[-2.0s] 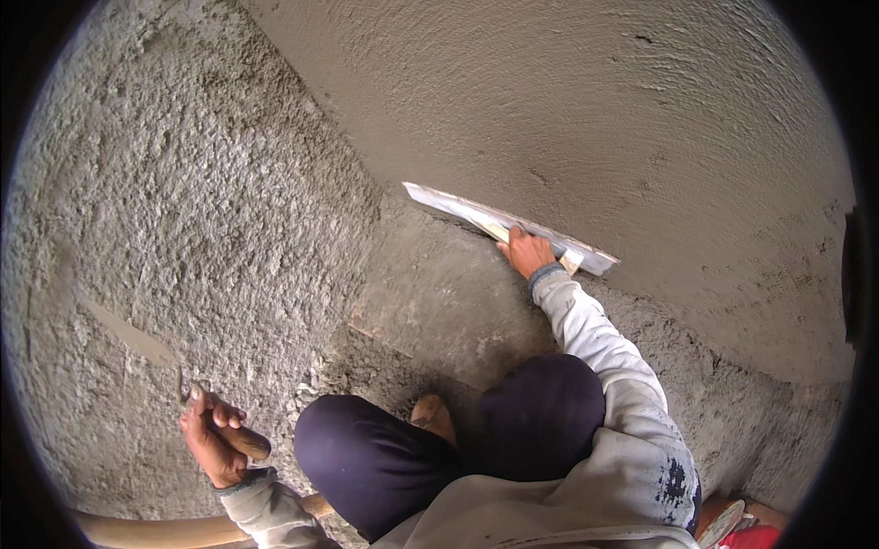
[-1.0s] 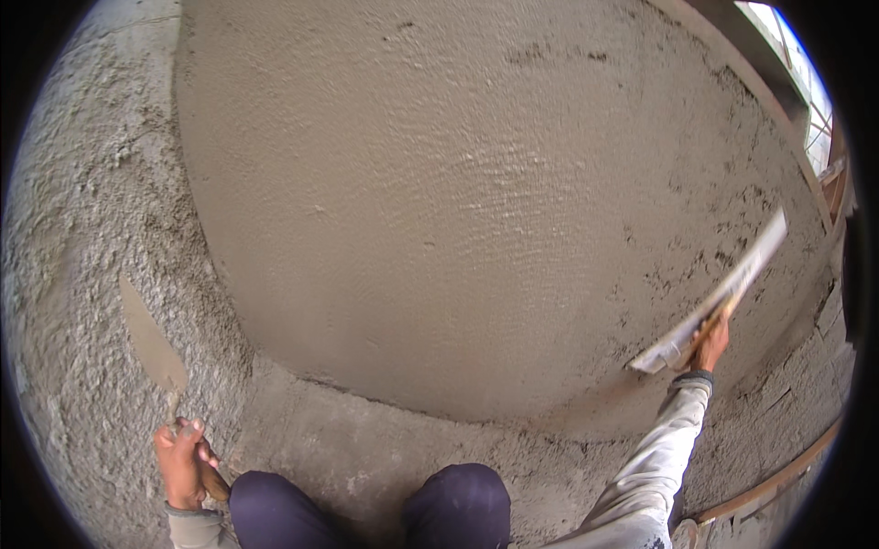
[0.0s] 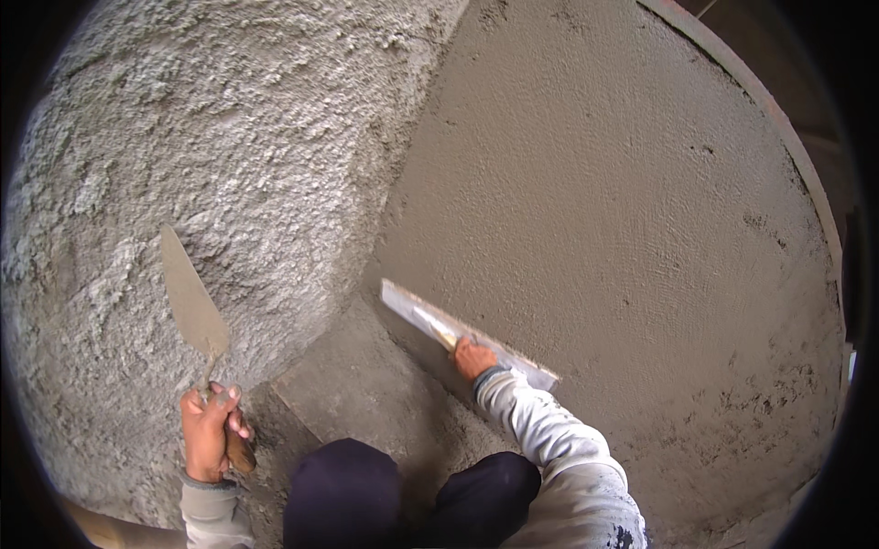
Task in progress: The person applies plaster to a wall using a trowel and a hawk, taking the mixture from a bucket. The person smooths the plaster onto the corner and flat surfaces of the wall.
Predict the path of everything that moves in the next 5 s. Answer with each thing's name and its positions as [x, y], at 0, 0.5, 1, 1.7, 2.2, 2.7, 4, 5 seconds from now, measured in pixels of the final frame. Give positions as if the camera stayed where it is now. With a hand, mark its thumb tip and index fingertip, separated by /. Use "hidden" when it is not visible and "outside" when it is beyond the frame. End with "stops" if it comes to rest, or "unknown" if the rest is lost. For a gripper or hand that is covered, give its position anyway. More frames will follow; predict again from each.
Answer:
long plastering float with wooden handle: [456, 331] [528, 179] [664, 163] [723, 430] [569, 173] [562, 335] [550, 210] [745, 434]
pointed steel trowel: [203, 324] [257, 314] [291, 311] [298, 284] [262, 300] [239, 303] [276, 280] [349, 264]
left hand: [231, 389]/[223, 396] [279, 389]/[267, 391] [310, 383]/[299, 387] [316, 362]/[303, 369] [286, 374]/[277, 384] [261, 369]/[254, 374] [293, 352]/[284, 357] [362, 361]/[349, 355]
right hand: [450, 354]/[469, 348] [529, 220]/[559, 229] [659, 209]/[673, 228] [737, 438]/[727, 432] [561, 219]/[581, 228] [565, 375]/[589, 367] [542, 259]/[566, 262] [759, 439]/[749, 436]

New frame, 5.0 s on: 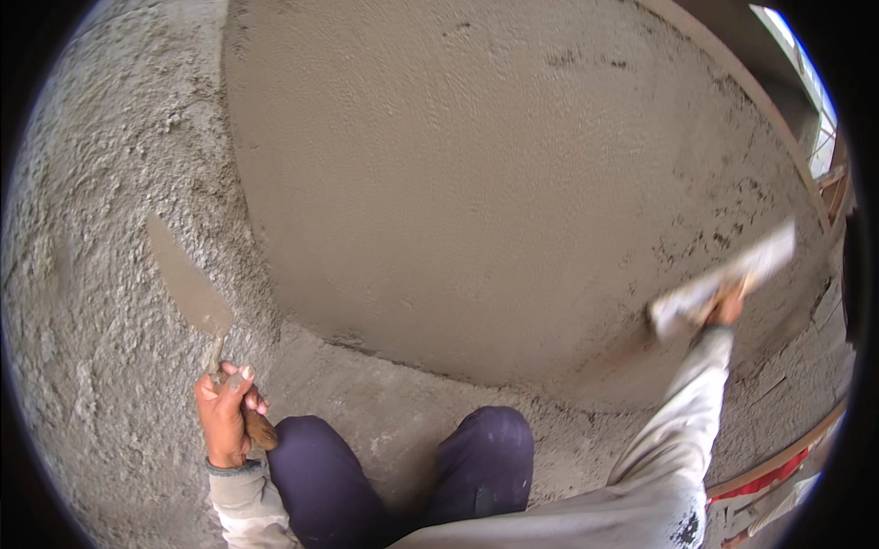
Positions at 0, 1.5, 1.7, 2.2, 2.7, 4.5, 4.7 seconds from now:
long plastering float with wooden handle: [722, 281] [285, 317] [305, 336] [250, 360] [227, 405] [148, 456] [127, 485]
pointed steel trowel: [203, 305] [318, 341] [351, 305] [411, 406] [393, 396] [348, 384] [309, 421]
left hand: [245, 371]/[237, 372] [322, 383]/[327, 370] [320, 391]/[321, 373] [261, 421]/[234, 397] [246, 457]/[225, 442] [213, 511]/[187, 503] [203, 533]/[176, 531]
right hand: [739, 280]/[729, 281] [330, 419]/[321, 388] [365, 380]/[363, 367] [434, 420]/[434, 410] [426, 410]/[431, 400] [385, 385]/[383, 368] [342, 397]/[344, 382]

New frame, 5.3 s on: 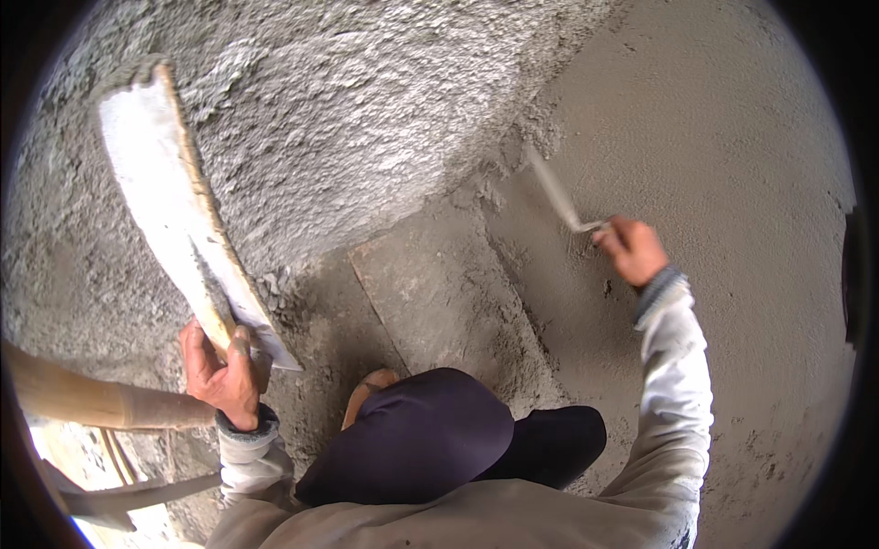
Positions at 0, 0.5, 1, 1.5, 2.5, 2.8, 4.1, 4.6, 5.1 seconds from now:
long plastering float with wooden handle: [181, 231] [212, 225] [201, 225] [261, 194] [244, 203] [69, 293] [243, 147] [217, 149] [78, 227]
pointed steel trowel: [566, 210] [573, 175] [468, 282] [559, 280] [502, 283] [433, 266] [703, 48] hidden hidden
left hand: [233, 336]/[207, 316] [256, 334]/[230, 308] [245, 335]/[218, 311] [275, 310]/[251, 280] [272, 324]/[240, 291] [156, 384]/[115, 350] [255, 281]/[224, 231] [225, 279]/[204, 233] [151, 350]/[115, 303]
right hand: [603, 231]/[607, 231] [597, 208]/[609, 205] [550, 304]/[554, 287] [593, 319]/[600, 312] [530, 321]/[537, 305] [522, 283]/[521, 249] [742, 62]/[748, 66] unknown

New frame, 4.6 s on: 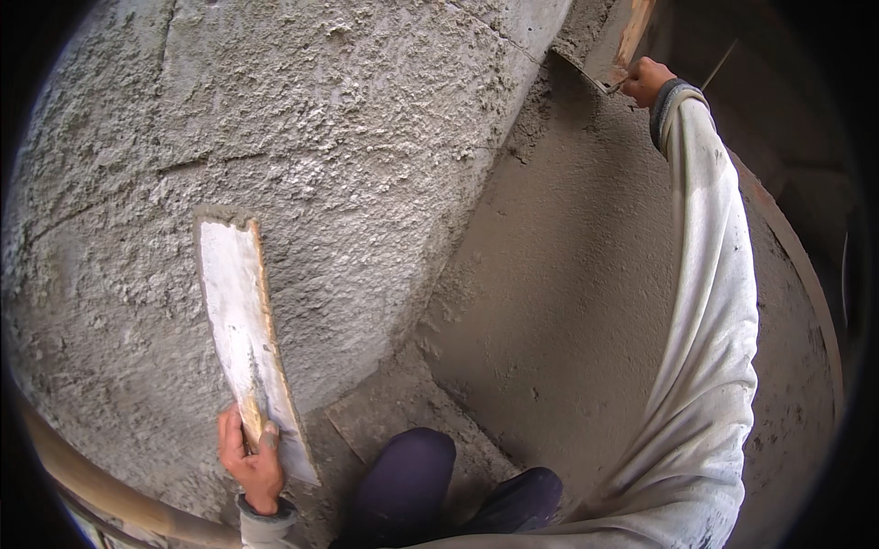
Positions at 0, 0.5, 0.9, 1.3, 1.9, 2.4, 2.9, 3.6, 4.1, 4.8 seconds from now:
long plastering float with wooden handle: [247, 350] [169, 388] [114, 445] [379, 216] [559, 197] [568, 82] [537, 151] [499, 210] [455, 272] [469, 261]
pointed steel trowel: [593, 80] [442, 191] [510, 256] [573, 398] [599, 439] [596, 432] [596, 460] [589, 474] [605, 522] [600, 515]
left hand: [265, 427]/[245, 400] [228, 466]/[196, 437] [199, 518]/[157, 484] [374, 323]/[361, 311] [550, 230]/[531, 228] [587, 36]/[563, 38] [535, 169]/[520, 176] [500, 222]/[478, 224] [452, 296]/[437, 297] [463, 270]/[449, 269]
right hand: [628, 86]/[633, 85] [517, 207]/[513, 194] [503, 294]/[495, 293] [566, 431]/[561, 423] [597, 471]/[597, 464] [591, 465]/[595, 456] [587, 499]/[596, 486] [578, 505]/[583, 499] [590, 547]/[594, 548] [586, 543]/[594, 539]

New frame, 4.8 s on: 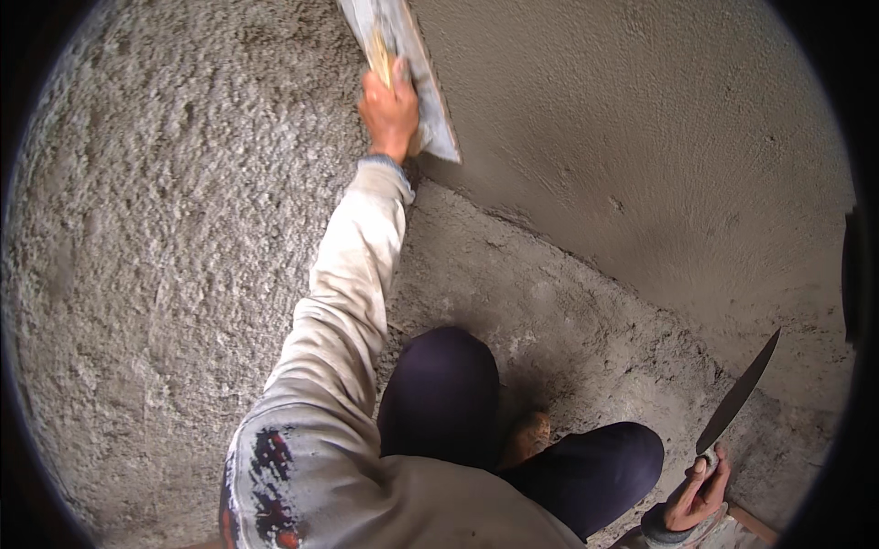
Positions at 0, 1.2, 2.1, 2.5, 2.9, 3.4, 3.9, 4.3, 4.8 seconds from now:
long plastering float with wooden handle: [398, 48] [279, 268] [220, 370] [225, 348] [285, 298] [504, 222] [537, 305] [467, 340] [457, 353]
pointed steel trowel: [728, 409] [525, 311] [487, 254] [462, 224] [491, 246] [615, 351] [588, 381] [601, 365] [513, 250]
left hand: [395, 66]/[382, 77] [307, 296]/[316, 281] [292, 395]/[298, 392] [306, 388]/[293, 376] [335, 344]/[339, 336] [500, 306]/[496, 288] [532, 329]/[534, 313] [465, 354]/[474, 345] [446, 376]/[450, 364]
right hand: [703, 462]/[715, 446] [544, 340]/[550, 331] [510, 289]/[509, 270] [491, 253]/[485, 238] [525, 285]/[518, 265] [612, 404]/[618, 387] [582, 427]/[591, 414] [594, 387]/[597, 372] [510, 278]/[517, 270]

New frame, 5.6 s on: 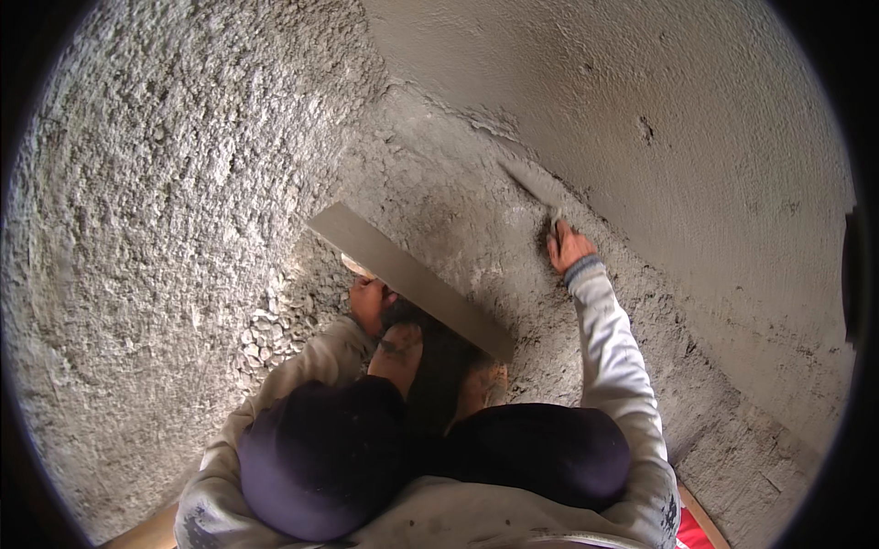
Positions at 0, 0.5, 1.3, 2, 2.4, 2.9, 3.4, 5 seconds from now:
long plastering float with wooden handle: [415, 279] [413, 279] [401, 282] [388, 292] [389, 289] [483, 217] [490, 91] [492, 134]
pointed steel trowel: [545, 192] [530, 190] [500, 182] [462, 127] [429, 113] [712, 264] [730, 373] [675, 348]
left hand: [383, 276]/[380, 275] [383, 277]/[387, 277] [374, 285]/[380, 285] [364, 297]/[370, 297] [366, 293]/[372, 293] [458, 208]/[459, 211] [460, 73]/[460, 98] [441, 111]/[452, 124]
right hand: [549, 238]/[557, 228] [550, 235]/[556, 213] [511, 214]/[520, 201] [469, 178]/[478, 165] [442, 146]/[451, 144] [690, 329]/[695, 309] [683, 429]/[693, 412] [638, 405]/[643, 398]

